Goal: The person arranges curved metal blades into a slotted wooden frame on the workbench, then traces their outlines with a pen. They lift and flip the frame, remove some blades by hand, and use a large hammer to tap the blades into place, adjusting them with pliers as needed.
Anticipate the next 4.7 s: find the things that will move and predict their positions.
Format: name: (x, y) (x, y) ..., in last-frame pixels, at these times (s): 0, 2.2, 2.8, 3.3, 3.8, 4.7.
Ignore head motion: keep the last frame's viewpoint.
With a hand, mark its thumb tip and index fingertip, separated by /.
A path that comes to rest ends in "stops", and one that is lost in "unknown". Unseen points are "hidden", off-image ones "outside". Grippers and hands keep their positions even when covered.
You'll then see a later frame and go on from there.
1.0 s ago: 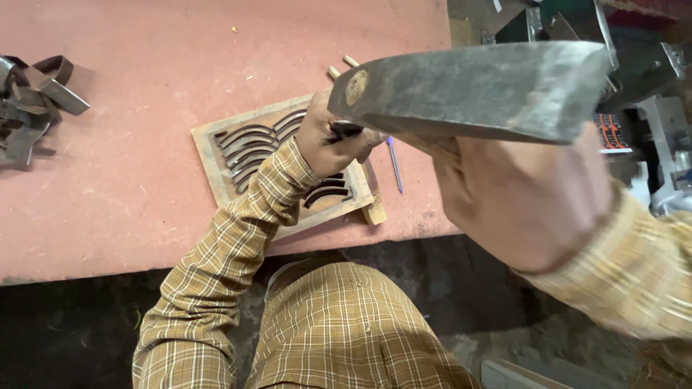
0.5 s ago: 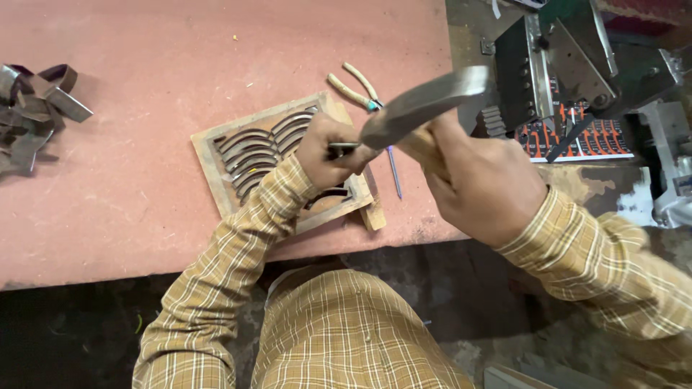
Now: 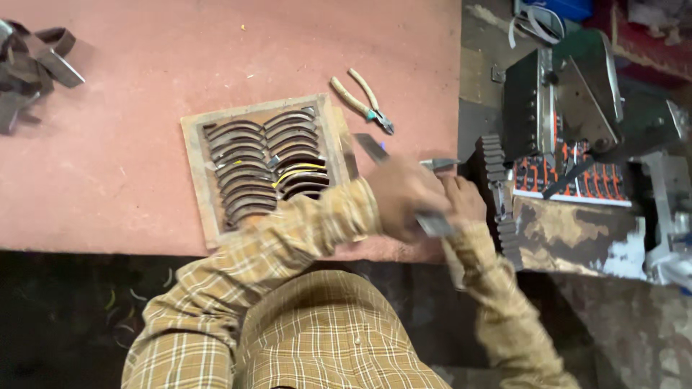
slotted wooden frame with blades: (266, 168) hidden hidden (173, 53) (224, 69) (244, 179)
flat steel bar: (400, 182) (427, 108) stops
long wooden block: (346, 151) (306, 178) (287, 160) (293, 158) (293, 158) (347, 164)
right hand: (421, 192)/(429, 168) (304, 154)/(314, 132) (294, 152)/(284, 121) (305, 130)/(305, 109) (255, 59)/(256, 56) (347, 213)/(365, 185)

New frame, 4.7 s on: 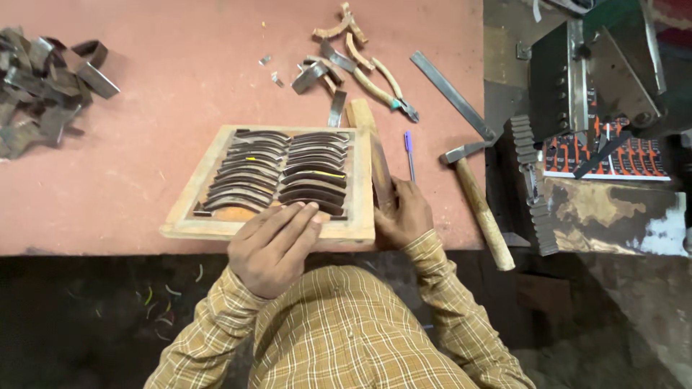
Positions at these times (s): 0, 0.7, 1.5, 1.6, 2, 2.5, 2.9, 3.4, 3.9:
hammer with wooden handle: (478, 202) (478, 202) (478, 202) (478, 202) (478, 202) (478, 202) (475, 185) (337, 205) (288, 212)
slotted wooden frame with blades: (278, 178) (261, 206) (252, 190) (255, 190) (264, 162) (242, 153) (236, 153) (222, 161) (223, 167)
long wooden block: (375, 157) (309, 145) (297, 240) stops
left hand: (301, 230)/(311, 212) (267, 272)/(269, 263) (247, 254)/(203, 234) (259, 252)/(204, 231) (248, 226)/(210, 184) (189, 193)/(166, 162) (252, 236)/(241, 209) (242, 239)/(219, 208) (266, 234)/(220, 203)
right hand: (375, 205)/(392, 176) (368, 177)/(351, 174) (370, 178)/(373, 171) (358, 173)/(356, 160) (350, 170)/(345, 171) (398, 186)/(400, 169) (470, 188)/(488, 187) (356, 217)/(362, 217) (313, 220)/(327, 213)

